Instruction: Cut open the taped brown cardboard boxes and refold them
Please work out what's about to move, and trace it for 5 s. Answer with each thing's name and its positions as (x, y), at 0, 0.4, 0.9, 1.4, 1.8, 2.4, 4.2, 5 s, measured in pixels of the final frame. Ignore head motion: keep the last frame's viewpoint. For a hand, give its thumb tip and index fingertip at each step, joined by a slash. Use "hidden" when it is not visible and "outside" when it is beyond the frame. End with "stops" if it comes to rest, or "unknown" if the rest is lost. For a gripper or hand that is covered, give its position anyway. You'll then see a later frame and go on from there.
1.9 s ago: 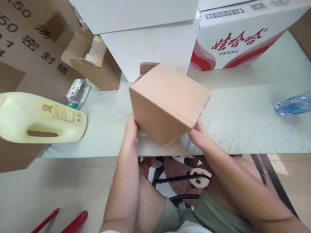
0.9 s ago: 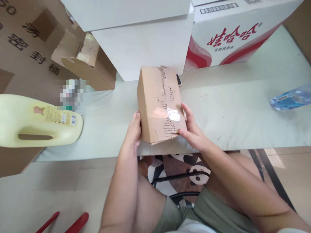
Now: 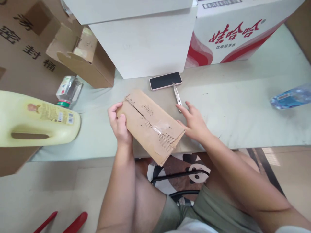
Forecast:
small taped brown cardboard box: (151, 126) (151, 126) (151, 126) (152, 125) (152, 124) (152, 125) (140, 108) (168, 89)
white utility knife: (177, 97) (178, 106) (184, 110) (185, 141) (182, 140) (182, 137) (191, 110) (191, 110)
left hand: (123, 113)/(121, 106) (123, 113)/(121, 106) (123, 114)/(122, 106) (123, 115)/(122, 106) (123, 114)/(122, 106) (124, 114)/(122, 106) (109, 109)/(120, 108) (132, 107)/(134, 108)
right hand: (175, 121)/(175, 107) (184, 117)/(182, 115) (188, 116)/(183, 111) (211, 160)/(216, 178) (204, 159)/(205, 176) (202, 152)/(207, 169) (167, 139)/(163, 121) (190, 110)/(189, 105)

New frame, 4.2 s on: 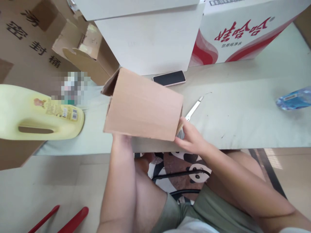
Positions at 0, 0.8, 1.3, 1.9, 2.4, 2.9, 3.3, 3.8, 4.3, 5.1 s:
small taped brown cardboard box: (143, 106) (173, 87) (157, 84) (162, 101) (168, 103) (154, 104) (152, 97) (241, 51) outside hidden
left hand: (113, 105)/(123, 105) (136, 104)/(138, 105) (123, 103)/(120, 108) (123, 106)/(129, 105) (128, 108)/(128, 107) (118, 100)/(131, 107) (114, 99)/(123, 104) (112, 103)/(120, 106) (120, 100)/(126, 107) (104, 107)/(102, 122)
right hand: (170, 136)/(167, 118) (194, 108)/(193, 103) (176, 123)/(174, 114) (190, 116)/(179, 111) (199, 108)/(194, 104) (197, 108)/(192, 109) (191, 113)/(191, 117) unknown

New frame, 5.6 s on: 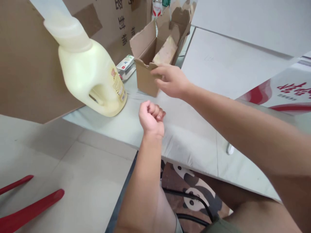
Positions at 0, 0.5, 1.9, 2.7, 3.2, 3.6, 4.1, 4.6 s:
small taped brown cardboard box: (155, 61) (224, 135) (233, 131) (204, 113) (244, 107) (248, 125) (236, 124) (231, 133)
left hand: (148, 102)/(147, 115) (163, 97)/(177, 97) (201, 112)/(210, 109) (181, 101)/(190, 100) unknown
right hand: (157, 81)/(148, 78) (274, 163)/(263, 156) (267, 154)/(257, 139) (246, 145)/(245, 131) (250, 155)/(255, 133) (277, 158)/(268, 135) (270, 153)/(259, 134) (272, 160)/(235, 135)

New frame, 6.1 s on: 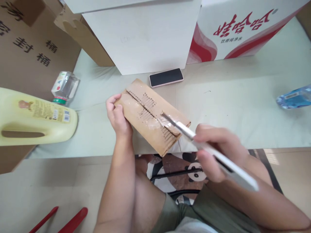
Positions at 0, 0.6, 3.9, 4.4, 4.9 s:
small taped brown cardboard box: (152, 117) (153, 117) (154, 104) (155, 103) (153, 114)
white utility knife: (209, 150) (196, 144) (198, 94) stops
left hand: (119, 103)/(119, 98) (118, 102)/(119, 97) (118, 100)/(131, 102) (117, 102)/(122, 105) (121, 100)/(125, 106)
right hand: (199, 146)/(195, 145) (184, 141)/(181, 145) (184, 121)/(188, 100) (192, 110)/(185, 107) (202, 108)/(197, 103)

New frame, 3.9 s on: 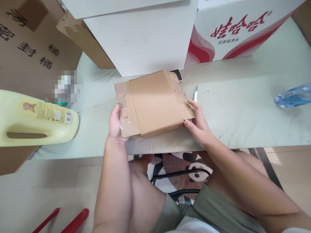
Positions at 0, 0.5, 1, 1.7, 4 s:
small taped brown cardboard box: (153, 105) (155, 104) (152, 115) (153, 99) (159, 138)
left hand: (119, 102)/(131, 103) (117, 103)/(123, 106) (121, 101)/(125, 107) (94, 105)/(109, 97) (112, 119)/(121, 112)
right hand: (183, 121)/(187, 101) (190, 110)/(184, 108) (200, 108)/(195, 104) (198, 108)/(193, 106) (194, 103)/(192, 105)

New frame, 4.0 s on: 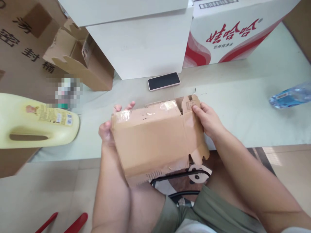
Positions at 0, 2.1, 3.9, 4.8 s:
small taped brown cardboard box: (158, 139) (289, 36) stops
small taped brown cardboard box: (84, 61) (84, 61) (171, 110) (152, 98)
left hand: (112, 121)/(120, 114) (104, 109)/(111, 109) (73, 133)/(118, 118) unknown
right hand: (191, 105)/(190, 107) outside (183, 116)/(201, 90) (183, 125)/(175, 114)

